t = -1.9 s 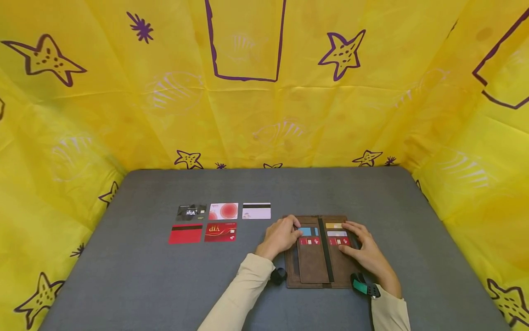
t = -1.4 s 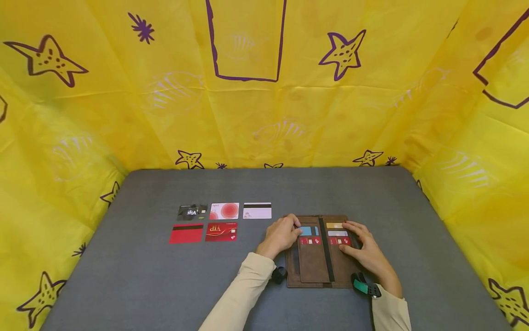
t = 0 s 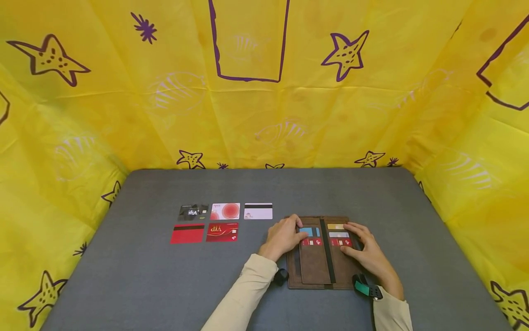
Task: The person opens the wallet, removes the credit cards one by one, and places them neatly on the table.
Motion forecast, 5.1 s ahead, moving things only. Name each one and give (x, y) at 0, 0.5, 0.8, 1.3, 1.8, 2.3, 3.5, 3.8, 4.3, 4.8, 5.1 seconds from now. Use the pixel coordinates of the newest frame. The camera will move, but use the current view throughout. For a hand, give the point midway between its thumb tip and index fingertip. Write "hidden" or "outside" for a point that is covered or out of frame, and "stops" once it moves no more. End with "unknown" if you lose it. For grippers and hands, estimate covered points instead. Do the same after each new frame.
light blue card with dark stripe: (310, 232) (310, 232) (310, 232) (309, 232) (309, 228) (307, 226) (294, 223) (289, 226) (279, 230) (263, 232) (258, 232)
left hand: (302, 233) (301, 233) (301, 233) (301, 232) (299, 223) (301, 222) (282, 216) (275, 221) (261, 231) (246, 238) (241, 238)

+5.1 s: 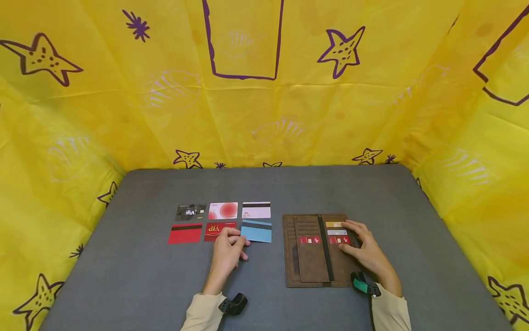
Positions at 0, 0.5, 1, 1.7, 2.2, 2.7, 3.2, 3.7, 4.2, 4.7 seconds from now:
left hand: (238, 237) (238, 237) (239, 236) (241, 232) (244, 232) (264, 234) (284, 235) (296, 236) (300, 241) (301, 241)

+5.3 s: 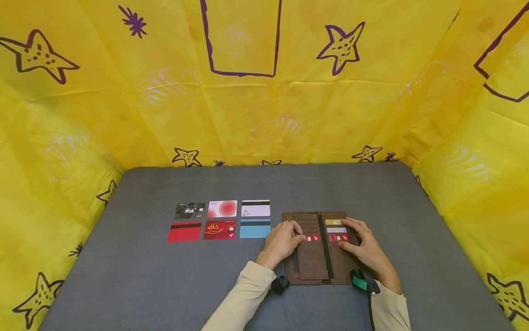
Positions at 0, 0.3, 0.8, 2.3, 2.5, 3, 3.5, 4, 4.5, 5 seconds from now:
left hand: (301, 238) (300, 234) (301, 235) (300, 235) (299, 234) (298, 228) (303, 232) stops

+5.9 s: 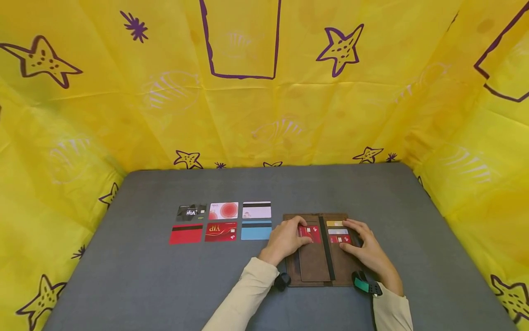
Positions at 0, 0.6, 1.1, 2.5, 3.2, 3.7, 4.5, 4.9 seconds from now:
red VIP card: (309, 234) (307, 231) (306, 227) (285, 228) (265, 236) (248, 239) (224, 250) (206, 253)
left hand: (307, 235) (303, 226) (299, 217) (270, 233) (249, 241) (233, 247) (205, 256) (186, 256)

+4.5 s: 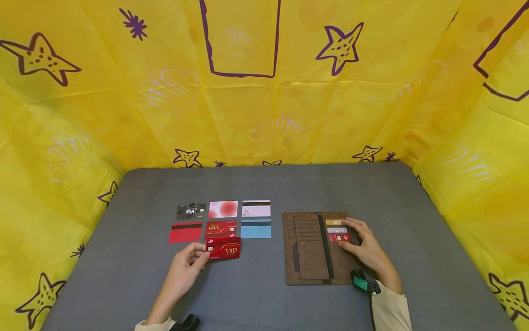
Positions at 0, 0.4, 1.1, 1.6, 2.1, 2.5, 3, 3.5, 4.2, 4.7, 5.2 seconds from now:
red VIP card: (223, 248) (205, 251) (183, 255) stops
left hand: (205, 254) (185, 255) (162, 258) (159, 260) (162, 259) (161, 261) (161, 257) (180, 250) (219, 249) (251, 242) (289, 241)

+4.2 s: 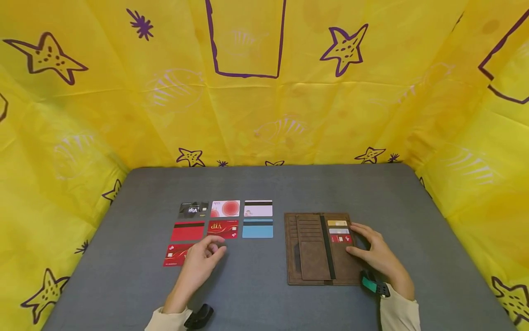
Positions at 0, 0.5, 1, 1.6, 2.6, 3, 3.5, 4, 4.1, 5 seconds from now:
left hand: (221, 248) (253, 241) (290, 241) (305, 234) (325, 232) (330, 229) (331, 225) stops

